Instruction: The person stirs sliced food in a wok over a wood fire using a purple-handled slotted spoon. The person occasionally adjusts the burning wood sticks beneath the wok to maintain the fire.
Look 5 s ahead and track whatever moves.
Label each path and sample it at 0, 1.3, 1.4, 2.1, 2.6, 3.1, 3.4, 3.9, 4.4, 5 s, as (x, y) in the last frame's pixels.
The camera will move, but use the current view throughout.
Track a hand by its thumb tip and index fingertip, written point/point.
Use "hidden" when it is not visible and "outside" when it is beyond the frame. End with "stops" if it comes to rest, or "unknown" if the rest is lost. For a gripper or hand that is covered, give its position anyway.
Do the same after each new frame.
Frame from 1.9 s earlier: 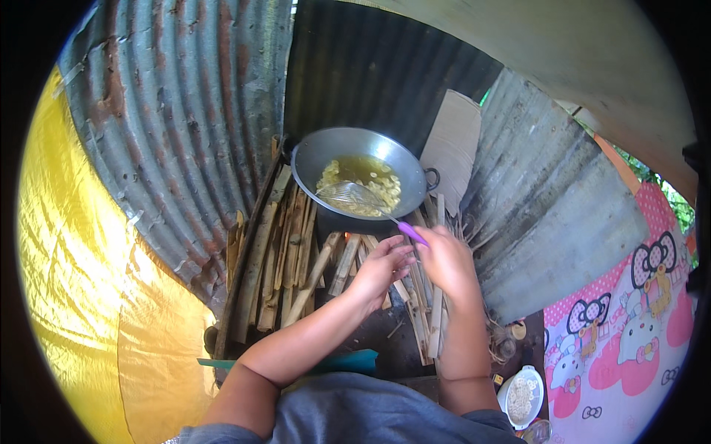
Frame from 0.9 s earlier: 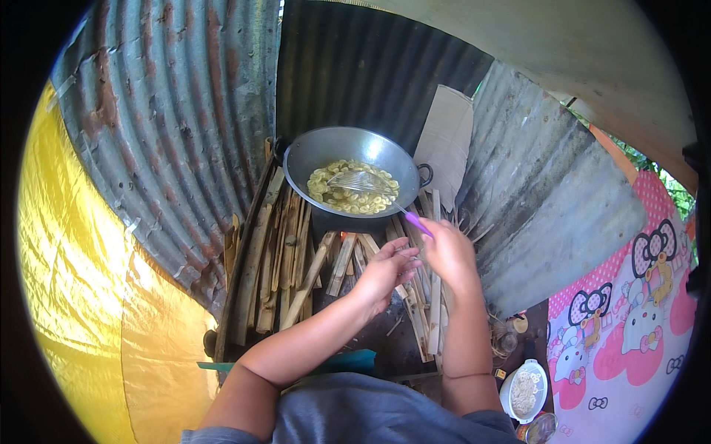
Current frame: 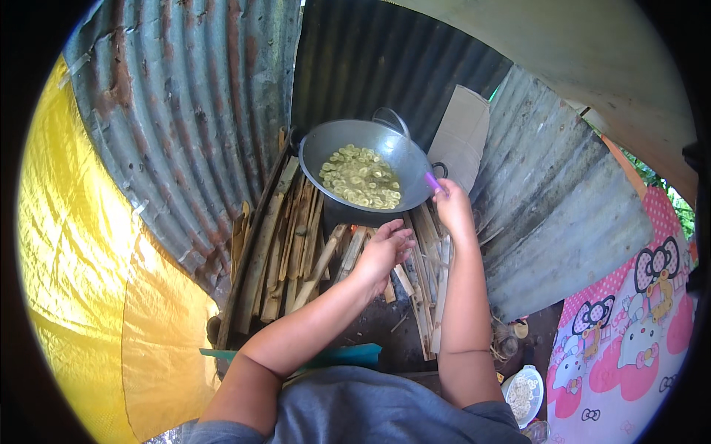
purple-handled wire skimmer: (418, 158) (407, 209) (409, 200) (406, 172) (397, 177) (394, 178) (422, 177) (395, 206) (398, 200) (428, 178)
left hand: (404, 237)/(402, 223) (415, 259)/(415, 248) (418, 253)/(417, 241) (400, 237)/(398, 222) (391, 235)/(390, 224) (392, 237)/(391, 226) (402, 243)/(402, 232) (413, 251)/(414, 239) stops
right hand: (436, 192)/(437, 186) (430, 240)/(429, 225) (436, 232)/(436, 219) (430, 196)/(432, 190) (425, 201)/(426, 192) (420, 203)/(422, 195) (435, 206)/(438, 201) (432, 237)/(432, 223) (431, 233)/(430, 220) (445, 209)/(448, 201)

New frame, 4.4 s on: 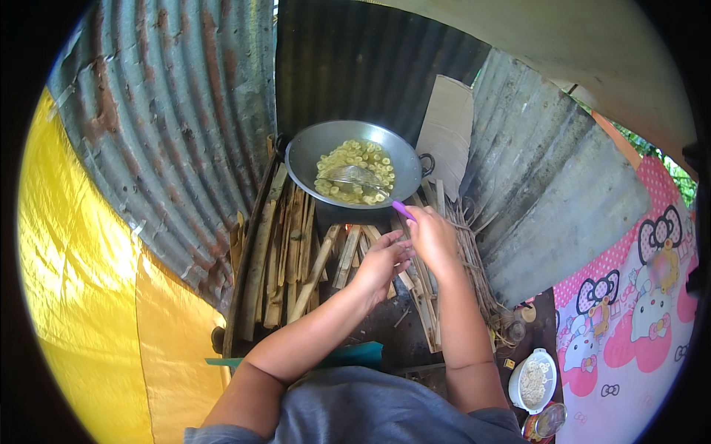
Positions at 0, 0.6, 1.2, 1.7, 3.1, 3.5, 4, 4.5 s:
purple-handled wire skimmer: (382, 194) (413, 170) (393, 160) (374, 195) (390, 156) (369, 171) (382, 188) (383, 191)
left hand: (401, 245)/(401, 233) (406, 246)/(403, 228) (389, 233)/(385, 216) (401, 241)/(398, 224) (387, 234)/(383, 219) (388, 233)/(383, 220) (396, 241)/(392, 228) (398, 239)/(393, 227)
right hand: (419, 224)/(417, 210) (433, 199)/(436, 191) (407, 183)/(409, 175) (410, 219)/(407, 205) (421, 185)/(422, 177) (399, 193)/(399, 183) (406, 217)/(406, 206) (417, 215)/(416, 204)

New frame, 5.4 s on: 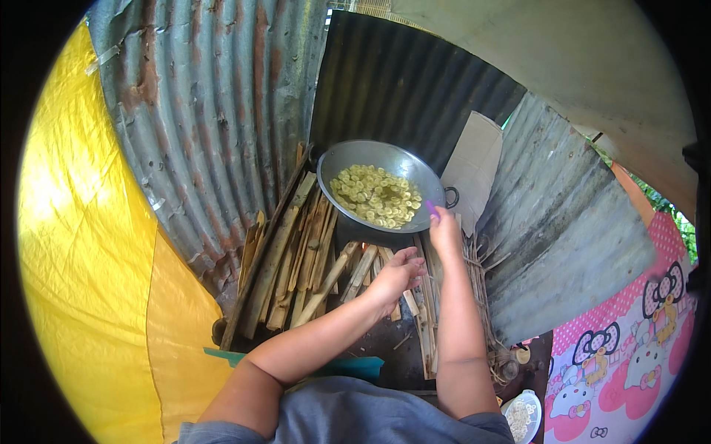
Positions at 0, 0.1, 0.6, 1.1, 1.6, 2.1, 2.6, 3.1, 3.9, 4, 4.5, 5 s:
purple-handled wire skimmer: (420, 192) (407, 197) (411, 208) (417, 224) (422, 215) (415, 198) (408, 214) (410, 221) (423, 186) (432, 184) (430, 191) (386, 222)
yellow food slices: (375, 196) (378, 197) (381, 198) (382, 195) (375, 197) (379, 198) (376, 199) (381, 197) (369, 195) (368, 193) (370, 194) (352, 187)
left hand: (420, 262)/(415, 250) (416, 262)/(412, 250) (417, 268)/(415, 255) (422, 272)/(419, 257) (420, 269)/(419, 255) (417, 261)/(413, 251) (425, 271)/(424, 258) (428, 279)/(424, 266) (424, 257)/(421, 246) (424, 255)/(420, 244) (423, 252)/(420, 243) (412, 275)/(418, 263)
right hand: (434, 215)/(435, 209) (427, 220)/(428, 211) (430, 243)/(431, 232) (451, 253)/(451, 242) (440, 236)/(441, 230) (428, 221)/(431, 215) (431, 245)/(431, 234) (439, 255)/(439, 244) (444, 223)/(448, 215) (447, 215)/(451, 209) (443, 223)/(449, 218) (422, 256)/(423, 241)

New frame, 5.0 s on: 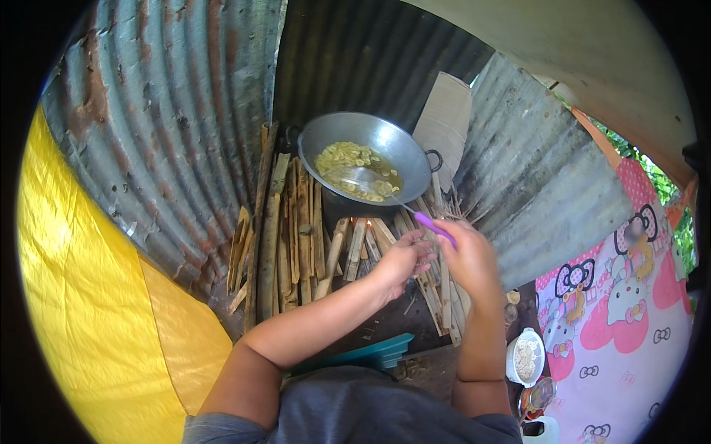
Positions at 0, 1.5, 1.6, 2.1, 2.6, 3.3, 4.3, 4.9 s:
purple-handled wire skimmer: (396, 201) (411, 152) (414, 151) (384, 181) (393, 176) (408, 194) (400, 174) (390, 186)
left hand: (426, 247)/(425, 233) (410, 230)/(408, 216) (410, 229)/(407, 215) (406, 231)/(403, 219) (409, 236)/(408, 222) (416, 242)/(415, 229) (401, 233)/(401, 220) (423, 246)/(423, 235)
right hand: (437, 229)/(434, 215) (436, 183)/(438, 177) (433, 176)/(436, 171) (423, 209)/(423, 197) (419, 209)/(418, 197) (447, 224)/(445, 210) (417, 192)/(417, 187) (428, 220)/(424, 205)

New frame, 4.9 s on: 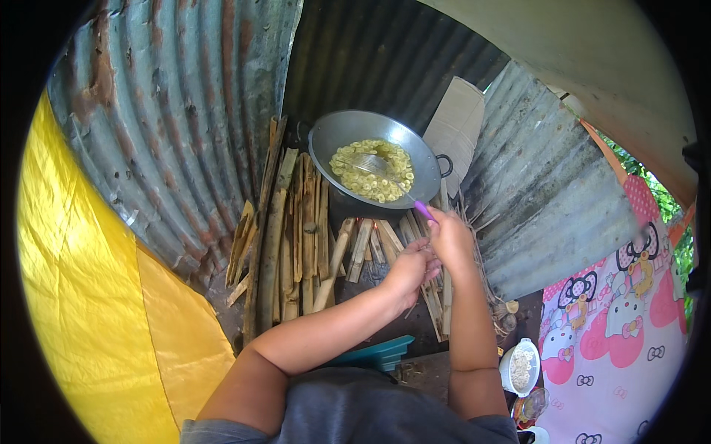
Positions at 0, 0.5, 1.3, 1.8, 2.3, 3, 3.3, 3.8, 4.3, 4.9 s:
purple-handled wire skimmer: (402, 190) (423, 196) (421, 168) (403, 176) (416, 193) (435, 179) (415, 178) (395, 171) (409, 196) (416, 200)
left hand: (433, 253)/(432, 241) (422, 242)/(419, 229) (413, 233)/(410, 219) (415, 235)/(412, 222) (421, 251)/(420, 238) (430, 253)/(429, 239) (421, 242)/(419, 227) (416, 233)/(413, 221) (408, 235)/(430, 241) (417, 233)/(430, 238)
right hand: (438, 226)/(436, 211) (455, 230)/(454, 219) (448, 196)/(447, 191) (433, 206)/(432, 195) (445, 229)/(444, 217) (459, 204)/(460, 197) (437, 200)/(438, 195) (415, 196)/(415, 186) (439, 236)/(439, 221) (451, 239)/(450, 226)

